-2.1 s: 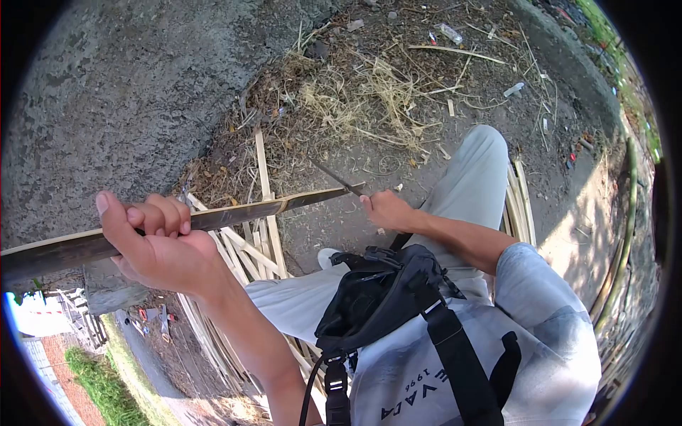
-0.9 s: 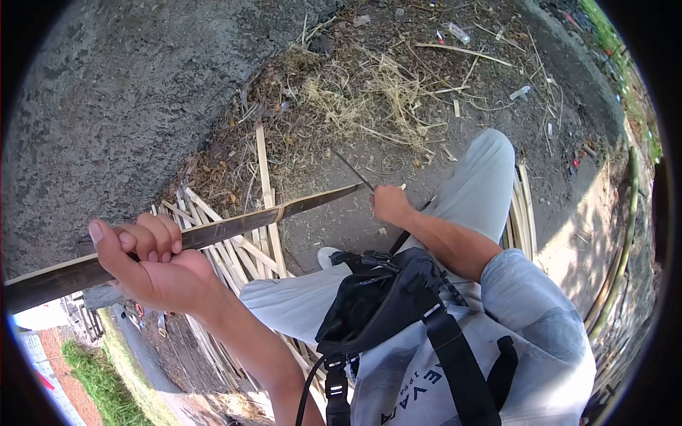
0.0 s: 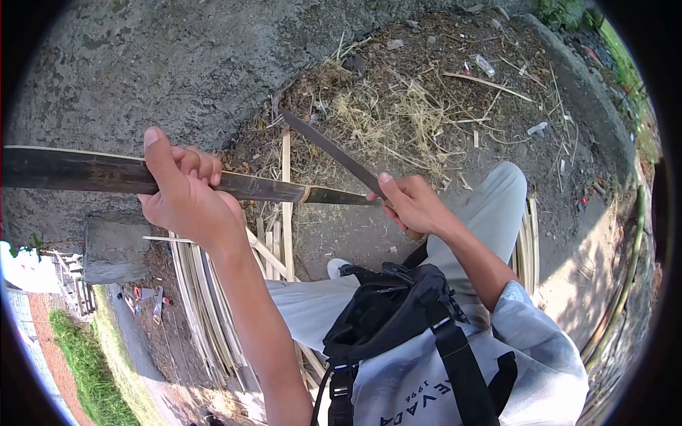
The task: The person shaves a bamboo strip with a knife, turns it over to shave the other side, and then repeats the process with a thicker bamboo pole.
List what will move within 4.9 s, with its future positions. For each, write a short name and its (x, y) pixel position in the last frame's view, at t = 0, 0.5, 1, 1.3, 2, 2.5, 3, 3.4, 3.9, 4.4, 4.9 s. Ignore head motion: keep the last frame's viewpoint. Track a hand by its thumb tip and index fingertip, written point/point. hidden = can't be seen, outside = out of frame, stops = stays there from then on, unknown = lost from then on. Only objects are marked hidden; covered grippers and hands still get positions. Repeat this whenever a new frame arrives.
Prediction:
long dark knife: (346, 162) (358, 195) (358, 197) (357, 214) (371, 200) (386, 211) (363, 199) (327, 199) (328, 199) (355, 200) (381, 201)
dark-skinned bamboo strip: (250, 187) (260, 209) (249, 214) (248, 218) (240, 209) (239, 212) (263, 216) (267, 213) (249, 220) (239, 217) (260, 218)
left hand: (152, 128)/(173, 160) (136, 177)/(167, 203) (131, 186)/(159, 216) (133, 195)/(163, 221) (137, 173)/(159, 201) (139, 180)/(154, 200) (145, 182)/(174, 229) (146, 180)/(180, 229) (140, 195)/(170, 236) (136, 189)/(161, 225) (150, 187)/(179, 233)
right hand: (379, 181)/(380, 205) (377, 209)/(388, 223) (374, 220)/(381, 232) (365, 224)/(368, 223) (387, 216)/(389, 212) (393, 226)/(396, 222) (378, 219)/(381, 219) (365, 228)/(366, 230) (358, 229)/(368, 237) (374, 220)/(380, 227) (386, 216)/(395, 224)

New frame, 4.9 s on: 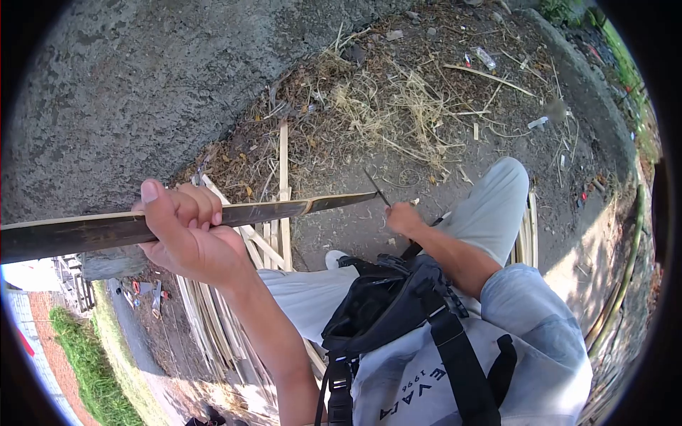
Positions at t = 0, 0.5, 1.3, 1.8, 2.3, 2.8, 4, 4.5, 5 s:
long dark knife: (379, 193) (389, 179) (381, 225) (376, 196) (401, 171) (383, 177) (370, 203) (377, 200) (347, 199)
dark-skinned bamboo strip: (256, 213) (232, 258) (234, 291) (232, 308) (236, 304) (244, 274) (244, 251) (233, 223) (232, 209)
left hand: (142, 183)/(173, 230) (69, 274)/(109, 292) (97, 392)/(122, 392) (118, 420)/(142, 417) (113, 405)/(136, 404) (112, 362)/(151, 372) (147, 305)/(149, 288) (104, 251)/(115, 234) (112, 227)/(125, 202)
right hand: (385, 208)/(393, 216) (389, 194)/(399, 208) (397, 229)/(401, 223) (391, 208)/(399, 207) (398, 185)/(407, 188) (387, 191)/(396, 197) (377, 212)/(383, 215) (379, 210)/(386, 213) (370, 218)/(370, 213)

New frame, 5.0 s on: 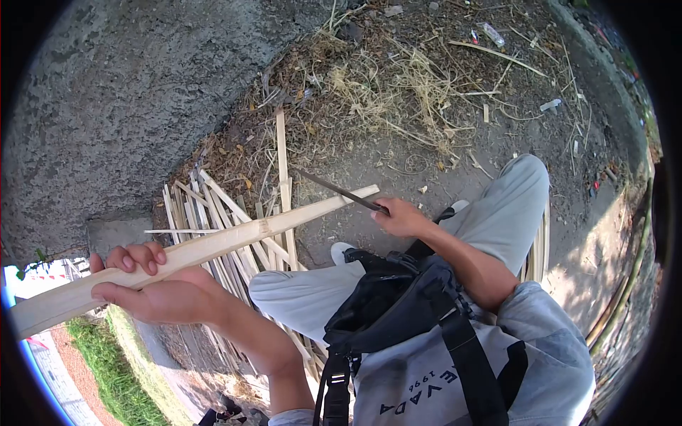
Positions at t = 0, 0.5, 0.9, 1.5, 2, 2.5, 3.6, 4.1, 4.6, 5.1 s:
long dark knife: (350, 196) (370, 198) (342, 204) (331, 193) (368, 199) (375, 203) (341, 207) (349, 216) (359, 210) (369, 211)
dark-skinned bamboo strip: (213, 245) (204, 235) (198, 226) (195, 202) (226, 231) (234, 258) (228, 264) (215, 262) (224, 252) (231, 263)
left hand: (93, 291)/(101, 257) (76, 248)/(106, 261) (73, 221)/(105, 233) (70, 156)/(109, 192) (69, 208)/(123, 242) (105, 294)/(131, 302) (108, 299)/(133, 307) (99, 272)/(130, 290) (93, 258)/(130, 281) (98, 274)/(141, 301)
right hand: (374, 217)/(374, 210) (385, 218)/(388, 211) (354, 226)/(365, 219) (358, 207)/(370, 214) (380, 213)/(385, 211) (390, 223)/(388, 216) (378, 231)/(372, 224) (376, 234)/(370, 230) (381, 233)/(376, 218) (387, 235)/(385, 224)

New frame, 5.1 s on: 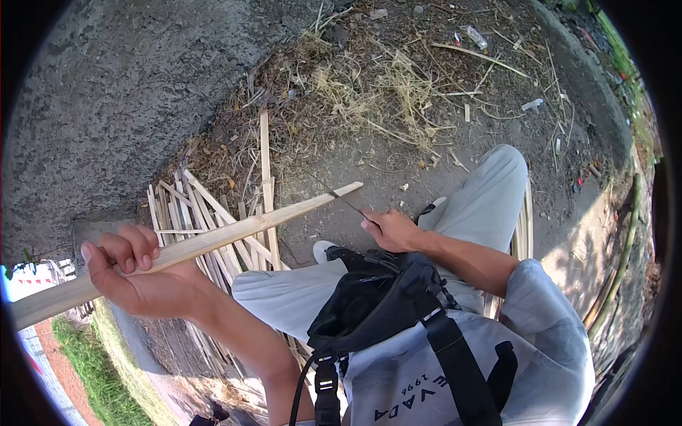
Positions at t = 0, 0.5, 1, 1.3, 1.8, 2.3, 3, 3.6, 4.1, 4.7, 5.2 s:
long dark knife: (350, 204) (343, 203) (337, 205) (358, 194) (352, 183) (348, 187) (343, 184) (349, 179) (354, 177) (328, 158) (399, 38)
dark-skinned bamboo strip: (211, 240) (214, 249) (214, 244) (212, 251) (217, 255) (236, 258) (240, 260) (186, 216) (191, 231) (181, 295) (219, 147)
left hand: (81, 245)/(121, 276) (88, 264)/(125, 290) (92, 265)/(123, 288) (107, 302)/(123, 300) (145, 357)/(137, 324) (169, 373)/(147, 343) (167, 371)/(152, 344) (78, 269)/(112, 231) (84, 269)/(122, 258) (112, 360)/(126, 333) (138, 278)/(139, 259)
right hand: (368, 228)/(365, 218) (355, 215)/(363, 218) (356, 219)/(363, 228) (363, 210)/(370, 219) (365, 201)/(370, 218) (363, 201)/(371, 216) (363, 201)/(372, 212) (363, 197)/(374, 209) (358, 202)/(375, 214) (345, 214)/(360, 195) (420, 118)/(440, 109)

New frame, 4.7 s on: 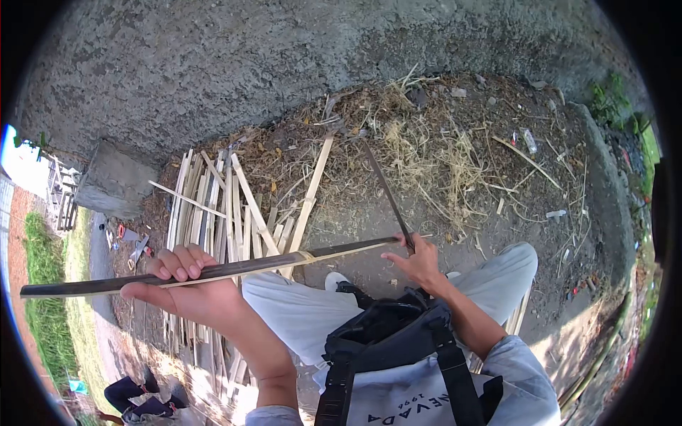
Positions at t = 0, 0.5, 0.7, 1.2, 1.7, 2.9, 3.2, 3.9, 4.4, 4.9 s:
long dark knife: (393, 204) (494, 139) (589, 175) (551, 351) hidden hidden hidden (584, 243) (480, 202) (482, 208)
dark-skinned bamboo strip: (250, 266) (308, 152) (448, 107) (556, 257) hidden hidden hidden hidden hidden hidden
left hand: (125, 296)/(166, 278) (197, 230)/(200, 213) (207, 276)/(210, 275) (252, 321)/(256, 323) (288, 306)/(288, 303) (306, 312)/(307, 310) (306, 311)/(307, 310) (305, 313)/(306, 312) (278, 333)/(281, 337) (278, 356)/(284, 361)
right hand: (389, 255)/(406, 244) (484, 202)/(500, 201) (550, 224)/(566, 231) (526, 338)/(514, 348) (473, 297)/(466, 308) (472, 295)/(467, 303) (492, 312)/(488, 318) (567, 242)/(560, 245) (466, 222)/(465, 231) (468, 228)/(468, 236)

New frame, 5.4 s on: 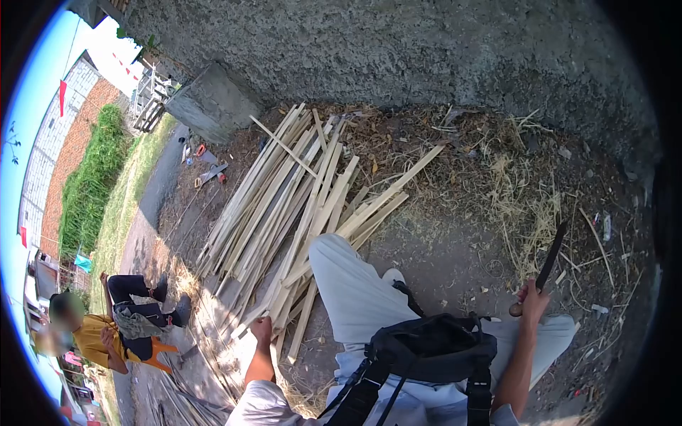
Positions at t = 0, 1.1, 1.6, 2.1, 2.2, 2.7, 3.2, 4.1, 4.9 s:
long dark knife: (548, 266) (539, 272) (535, 267) stops
long pale bamboo strip: (362, 216) (362, 216) (362, 216) (362, 216) (362, 216) (379, 226) (376, 220) (294, 213) (323, 193)
left hand: (267, 317)/(266, 320) (330, 273)/(334, 274) (337, 277)/(339, 280) (343, 282)/(344, 286) (344, 283)/(344, 286) (346, 287)/(346, 291) (340, 290)/(340, 295) (242, 291)/(237, 299) (235, 270)/(227, 273)

